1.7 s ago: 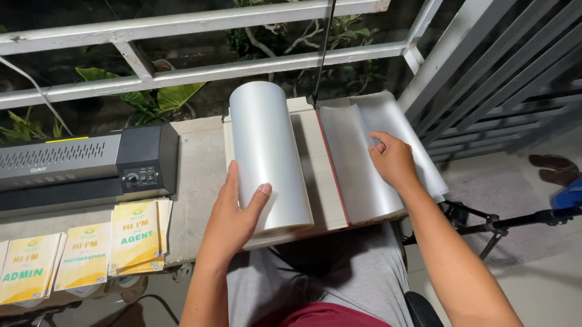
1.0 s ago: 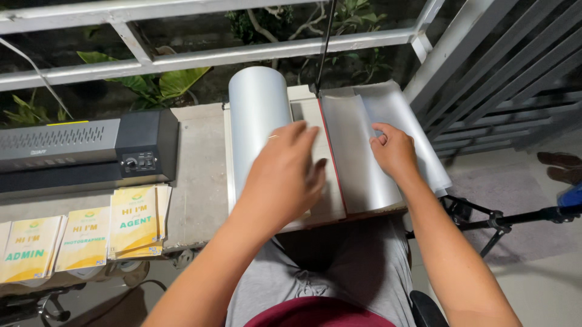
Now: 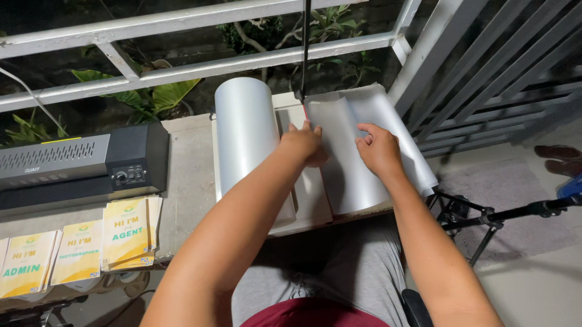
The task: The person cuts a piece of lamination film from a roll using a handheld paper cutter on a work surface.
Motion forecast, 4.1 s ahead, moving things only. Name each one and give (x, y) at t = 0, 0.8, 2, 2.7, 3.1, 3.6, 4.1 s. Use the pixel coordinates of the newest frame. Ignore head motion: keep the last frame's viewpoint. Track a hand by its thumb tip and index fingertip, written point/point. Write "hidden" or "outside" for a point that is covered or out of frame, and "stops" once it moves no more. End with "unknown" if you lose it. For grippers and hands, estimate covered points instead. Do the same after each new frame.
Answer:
left hand: (323, 161)/(317, 128) (256, 184)/(211, 166) (259, 182)/(215, 166) (257, 181)/(214, 168) (267, 180)/(209, 149) (312, 165)/(319, 135) (307, 173)/(316, 146)

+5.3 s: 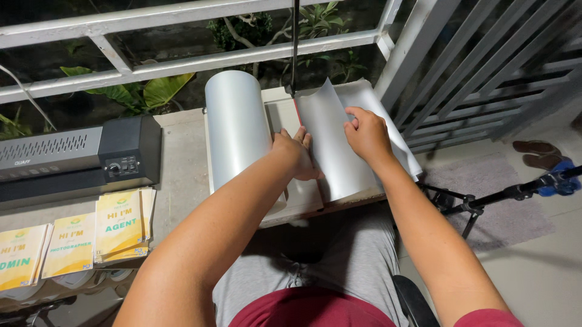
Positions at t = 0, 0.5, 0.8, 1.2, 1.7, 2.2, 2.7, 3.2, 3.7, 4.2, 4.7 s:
left hand: (322, 175)/(307, 137) (323, 176)/(308, 137) (324, 178)/(307, 137) (320, 175)/(307, 136) (319, 173)/(307, 135) (320, 155)/(305, 137) (248, 153)/(194, 144) (257, 147)/(207, 145) (257, 148)/(208, 145) (257, 149)/(205, 145) (265, 161)/(220, 143)

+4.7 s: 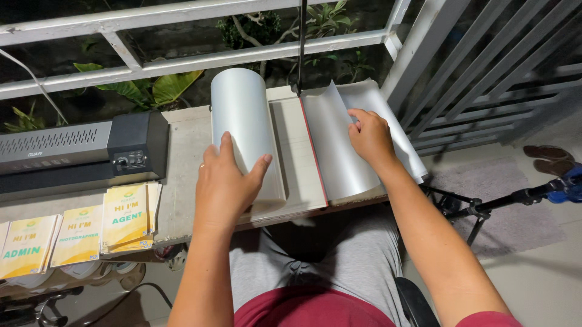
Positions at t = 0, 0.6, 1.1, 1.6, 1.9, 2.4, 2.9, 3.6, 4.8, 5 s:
left hand: (269, 158)/(225, 139) (276, 159)/(231, 138) (275, 157)/(230, 133) (285, 147)/(261, 117) (282, 134)/(262, 98) (302, 164)/(309, 129) (303, 161)/(305, 144) (303, 168)/(310, 137) (313, 162)/(313, 136) (320, 124)/(305, 104)

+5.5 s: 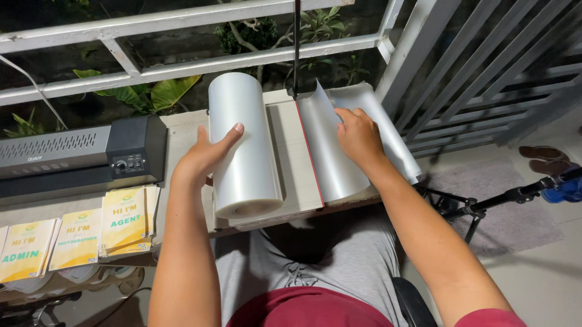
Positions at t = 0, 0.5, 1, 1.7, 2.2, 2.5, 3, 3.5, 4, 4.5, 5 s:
left hand: (247, 121)/(202, 130) (247, 125)/(213, 132) (246, 134)/(228, 132) (244, 131)/(223, 132) (246, 129)/(220, 132) (247, 129)/(221, 132) (243, 126)/(211, 136) (246, 136)/(195, 110) (321, 170)/(312, 145) (322, 174)/(312, 154) (322, 174)/(311, 154)

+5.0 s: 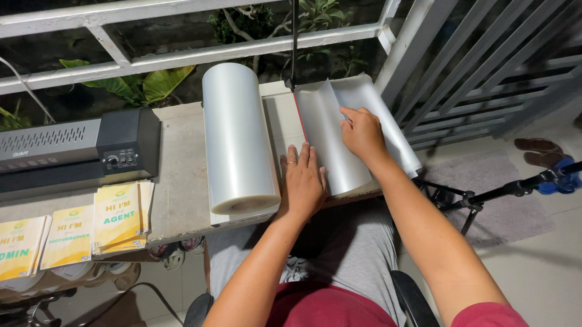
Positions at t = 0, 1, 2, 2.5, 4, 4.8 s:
paper cutter's black blade arm: (295, 35) (295, 35) (295, 35) (295, 35) outside (324, 76)
left hand: (323, 169)/(312, 148) (324, 169)/(311, 148) (329, 157)/(310, 139) (298, 132)/(293, 122) (311, 142)/(305, 138) (312, 145)/(306, 139)
right hand: (345, 121)/(342, 110) (344, 123)/(343, 110) (347, 125)/(349, 114) (363, 119)/(362, 109) outside (332, 103)/(342, 46)

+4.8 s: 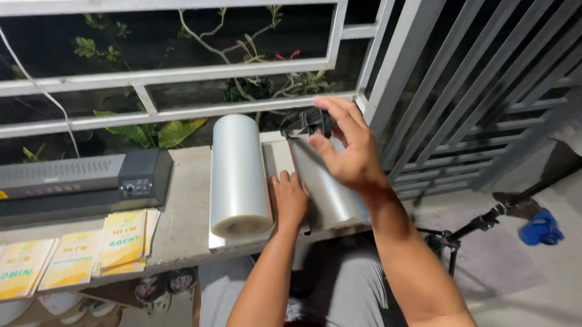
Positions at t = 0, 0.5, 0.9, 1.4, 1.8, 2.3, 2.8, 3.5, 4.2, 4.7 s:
paper cutter's black blade arm: (306, 121) (315, 186) (315, 194) (315, 198) (315, 201) (315, 210) (314, 215) (313, 217) (316, 190) (315, 172)
left hand: (303, 185)/(297, 180) (302, 188)/(295, 177) (302, 186)/(295, 182) (304, 207)/(300, 204) (304, 242)/(306, 227) (303, 244)/(304, 226) (304, 248)/(306, 225) (305, 246)/(306, 221) (309, 251)/(306, 220) (313, 245)/(307, 218)
right hand: (312, 137)/(317, 102) (322, 244)/(322, 215) (327, 254)/(324, 233) (330, 255)/(325, 236) (332, 261)/(325, 241) (325, 270)/(325, 258) (325, 275)/(323, 264) (323, 279)/(322, 269) (330, 237)/(327, 229) (354, 232)/(352, 227)

